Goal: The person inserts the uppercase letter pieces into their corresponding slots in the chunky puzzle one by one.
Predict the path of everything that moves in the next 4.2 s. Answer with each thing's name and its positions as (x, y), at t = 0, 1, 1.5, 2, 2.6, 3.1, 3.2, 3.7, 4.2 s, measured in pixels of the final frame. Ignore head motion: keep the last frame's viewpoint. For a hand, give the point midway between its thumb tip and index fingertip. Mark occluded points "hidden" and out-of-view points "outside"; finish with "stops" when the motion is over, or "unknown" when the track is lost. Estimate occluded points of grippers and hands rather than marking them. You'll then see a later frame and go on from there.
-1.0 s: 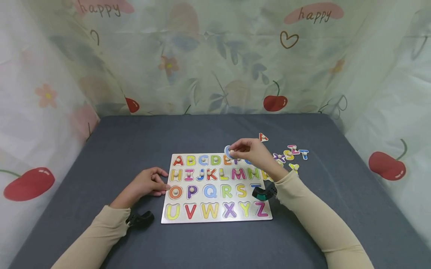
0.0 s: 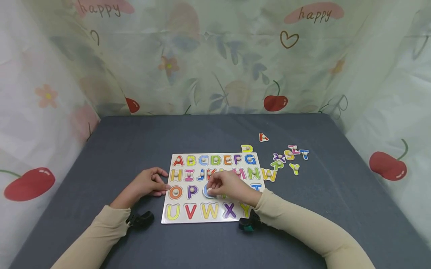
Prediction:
green letter R piece: (277, 164) (277, 164) (277, 164) (277, 164) (277, 164) (276, 165) (276, 165) (276, 161) (256, 162)
right hand: (208, 189) (208, 191) (217, 182) (258, 156) (277, 158) (275, 162) (275, 163) (276, 159) (255, 160)

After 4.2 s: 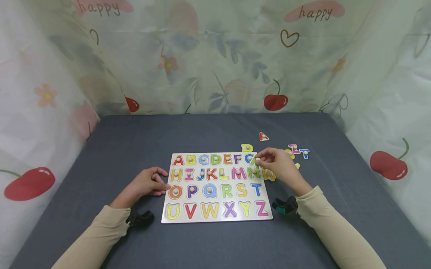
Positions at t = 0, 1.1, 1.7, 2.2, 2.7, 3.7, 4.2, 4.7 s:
green letter R piece: (256, 161) (226, 190) stops
yellow letter S piece: (290, 153) (290, 153) (290, 153) (290, 153) (290, 153) (288, 154) (289, 154) (281, 149)
right hand: (255, 159) (224, 188) (224, 188) (225, 187) (251, 163) (285, 151) (286, 152) (277, 147)

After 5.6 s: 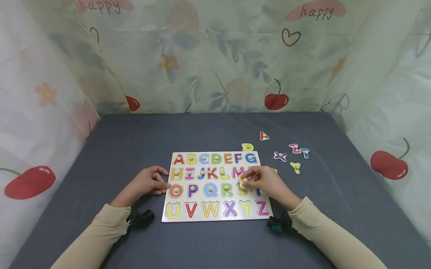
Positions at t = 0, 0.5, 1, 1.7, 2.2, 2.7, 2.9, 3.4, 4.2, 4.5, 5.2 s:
yellow letter S piece: (244, 181) (241, 189) stops
blue letter T piece: (305, 152) (305, 152) (305, 152) (305, 152) (305, 152) (305, 152) (305, 153) (304, 148) (268, 169) (260, 182) (257, 187)
right hand: (242, 180) (240, 187) (240, 189) (254, 169) (289, 146) (298, 149) (299, 151) (297, 148) (265, 169) (257, 181) (254, 186)

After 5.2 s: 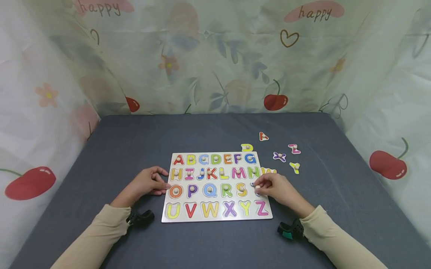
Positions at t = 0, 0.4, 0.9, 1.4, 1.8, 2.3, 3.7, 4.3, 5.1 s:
yellow letter U piece: (247, 148) (247, 148) (247, 148) (247, 148) (247, 148) (246, 147) (180, 200) (172, 211) (171, 211)
right hand: (254, 187) (253, 187) (253, 185) (251, 154) (247, 142) (245, 146) (182, 200) (173, 209) (172, 209)

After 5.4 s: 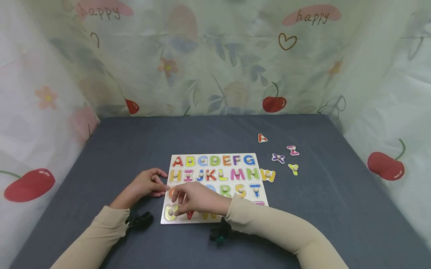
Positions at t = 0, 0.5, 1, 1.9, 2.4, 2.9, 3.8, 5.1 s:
red letter V piece: (262, 138) (262, 138) (262, 138) (261, 138) (261, 138) (239, 136) (188, 211) (189, 211)
right hand: (177, 205) (225, 161) (261, 137) (260, 137) (259, 138) (238, 136) (188, 206) (194, 201)

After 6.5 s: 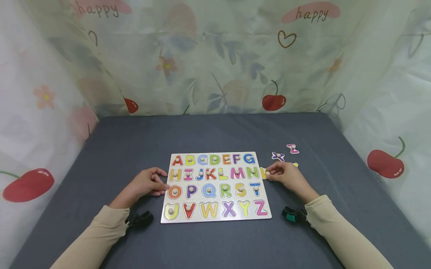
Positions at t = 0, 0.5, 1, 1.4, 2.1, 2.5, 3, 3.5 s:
orange-yellow letter W piece: (267, 173) (262, 166) (230, 177) (211, 201) (208, 210) stops
right hand: (265, 172) (262, 166) (230, 178) (213, 200) (209, 208) (209, 208) (209, 207) (247, 159)

